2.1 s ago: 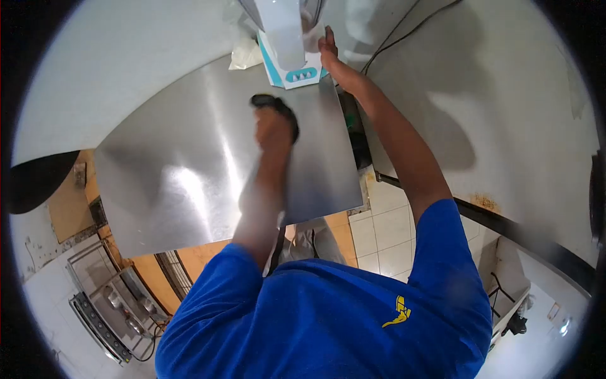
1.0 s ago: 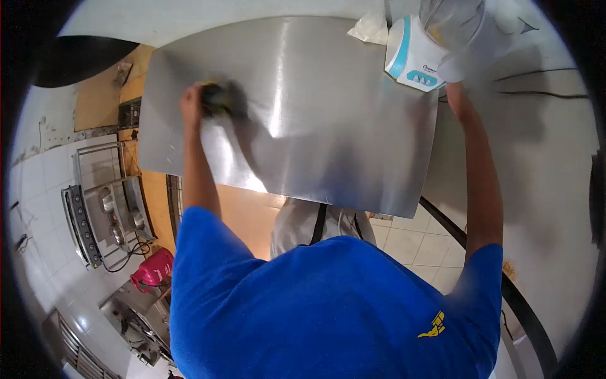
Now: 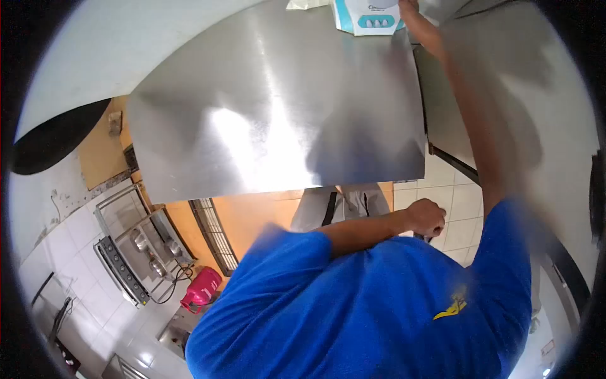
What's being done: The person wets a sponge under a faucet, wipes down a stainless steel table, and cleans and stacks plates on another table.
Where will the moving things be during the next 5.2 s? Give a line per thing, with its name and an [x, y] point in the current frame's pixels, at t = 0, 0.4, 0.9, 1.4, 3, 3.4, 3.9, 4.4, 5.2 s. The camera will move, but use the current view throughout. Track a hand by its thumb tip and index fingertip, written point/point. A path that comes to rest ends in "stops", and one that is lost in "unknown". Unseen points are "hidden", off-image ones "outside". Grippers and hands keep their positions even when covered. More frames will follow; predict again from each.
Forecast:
yellow and dark gray cleaning cloth: [423, 235] [236, 150] [208, 178] [289, 112] [161, 139] [267, 239] [278, 183] [146, 146] [236, 181]
left hand: [428, 216]/[427, 211] [256, 147]/[254, 151] [229, 173]/[231, 175] [283, 121]/[281, 122] [173, 121]/[174, 121] [275, 231]/[278, 225] [274, 216]/[274, 209] [162, 135]/[161, 137] [253, 202]/[251, 202]
right hand: outside outside outside [458, 52]/[451, 34] [415, 281]/[406, 274] [349, 266]/[345, 261] [325, 253]/[323, 248] [327, 268]/[327, 266] [370, 250]/[363, 255]

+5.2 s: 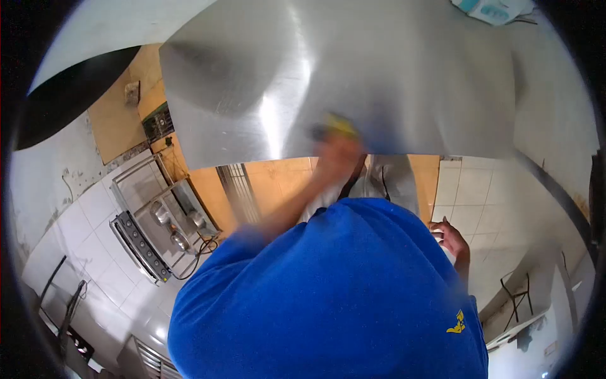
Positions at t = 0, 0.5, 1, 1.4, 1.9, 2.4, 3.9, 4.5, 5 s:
yellow and dark gray cleaning cloth: [337, 129] [438, 149] [417, 51] [178, 192] [190, 100] outside [177, 41] [151, 96] [177, 35]
left hand: [361, 155]/[354, 156] [418, 151]/[415, 118] [238, 156]/[238, 153] [178, 219]/[178, 218] [165, 183]/[164, 181] [203, 212]/[205, 212] [171, 52]/[170, 52] [154, 73]/[151, 76] [207, 19]/[208, 27]
right hand: [447, 220]/[437, 225] [456, 143]/[445, 131] [409, 46]/[420, 45] [183, 182]/[184, 181] [203, 120]/[204, 116] [278, 5]/[283, 2] [280, 98]/[286, 109] [368, 105]/[351, 124] [412, 79]/[394, 101]

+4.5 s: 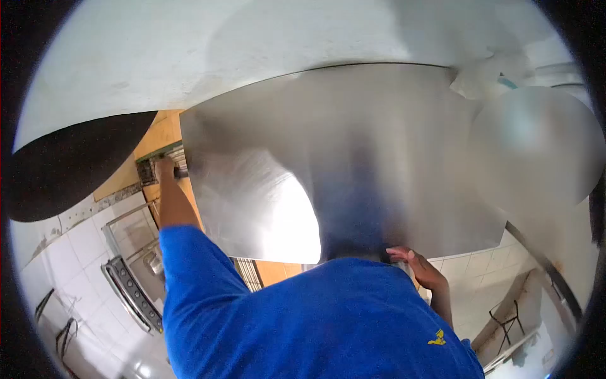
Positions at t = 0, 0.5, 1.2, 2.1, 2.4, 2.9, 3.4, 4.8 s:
yellow and dark gray cleaning cloth: [170, 171] [211, 114] [232, 94] [238, 104] [249, 97] [369, 104] [233, 189] [395, 130]
left hand: [175, 145]/[170, 146] [246, 102]/[245, 111] [234, 101]/[233, 110] [229, 94]/[228, 100] [248, 101]/[245, 105] [348, 125]/[344, 122] [249, 195]/[243, 197] [391, 142]/[394, 133]
right hand: [413, 249]/[391, 250] [443, 223]/[422, 228] [428, 209]/[416, 211] [432, 207]/[418, 201] [428, 216]/[417, 205] [419, 213]/[411, 201] [422, 206]/[419, 188] [471, 234]/[468, 216]

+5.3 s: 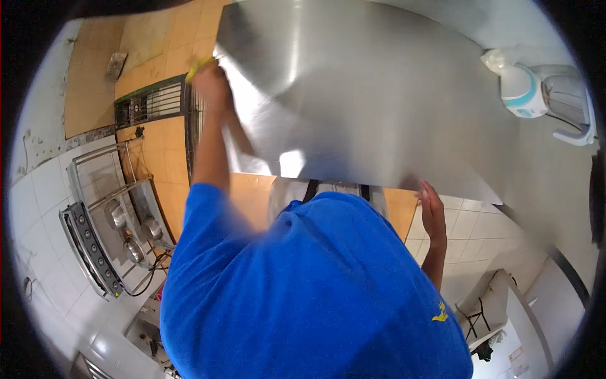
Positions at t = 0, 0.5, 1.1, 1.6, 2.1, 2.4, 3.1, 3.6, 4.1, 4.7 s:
yellow and dark gray cleaning cloth: [200, 69] [239, 156] [221, 74] [203, 107] [485, 203] [437, 315] [493, 290] [494, 277] [494, 278] [489, 330]
left hand: [219, 75]/[218, 78] [242, 176]/[238, 174] [210, 88]/[210, 87] [198, 123]/[194, 114] [470, 221]/[473, 217] [453, 320]/[455, 317] [497, 290]/[501, 288] [495, 277]/[498, 273] [495, 279]/[497, 275] [492, 329]/[492, 327]
right hand: [425, 192]/[422, 181] [328, 179]/[323, 169] [373, 252]/[372, 244] [360, 278]/[356, 272] [373, 300]/[370, 296] [438, 312]/[439, 300] [491, 295]/[490, 287] [441, 306]/[439, 305] [460, 320]/[459, 317] [454, 330]/[453, 328]

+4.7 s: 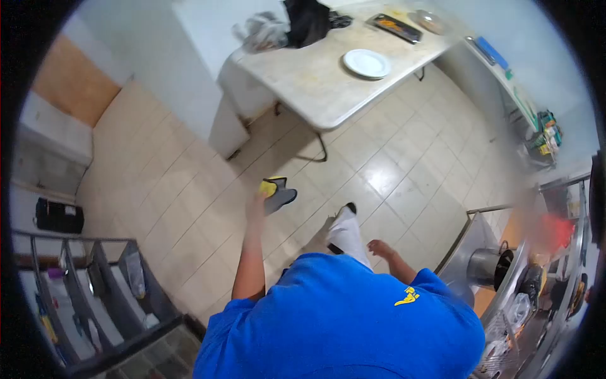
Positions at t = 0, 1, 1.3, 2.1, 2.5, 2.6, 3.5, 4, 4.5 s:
yellow and dark gray cleaning cloth: [276, 193] [370, 47] [358, 52] [363, 70] [351, 39] [356, 34] [398, 55] [394, 63] [376, 52]
white round plate: [366, 63] [364, 62] [364, 63] [365, 62] [364, 61] [365, 61] [364, 65] [369, 57] [333, 84]
left hand: [262, 192]/[262, 193] [353, 67]/[344, 65] [352, 69]/[343, 68] [351, 68]/[344, 67] [351, 67]/[344, 66] [350, 67]/[344, 66] [353, 69]/[342, 70] [353, 56]/[348, 60] [324, 99]/[318, 105]
right hand: [367, 246]/[366, 245] [369, 49]/[371, 48] [359, 52]/[358, 51] [368, 64]/[366, 63] [354, 41]/[354, 41] [357, 35]/[356, 35] [393, 47]/[392, 51] [387, 52]/[387, 60] [375, 47]/[377, 46]

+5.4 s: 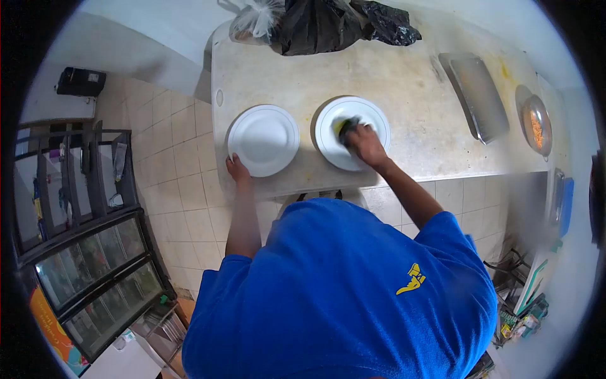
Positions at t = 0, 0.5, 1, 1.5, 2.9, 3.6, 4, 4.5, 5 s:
yellow and dark gray cleaning cloth: [347, 131] [337, 117] [346, 130] [343, 126] [360, 138] stops
left hand: [233, 153]/[230, 153] [237, 152]/[236, 152] [238, 157]/[234, 153] [221, 158]/[217, 154] [274, 147]/[269, 137] [431, 196]/[435, 191] [451, 180]/[454, 175] [530, 168]/[532, 167] [511, 189]/[509, 185]
right hand: [358, 139]/[356, 135] [348, 124]/[347, 119] [353, 136]/[353, 133] [356, 125]/[358, 120] [358, 250]/[359, 248] [448, 250]/[445, 248] [460, 237]/[459, 233] [498, 243]/[495, 242] [508, 241]/[505, 241]

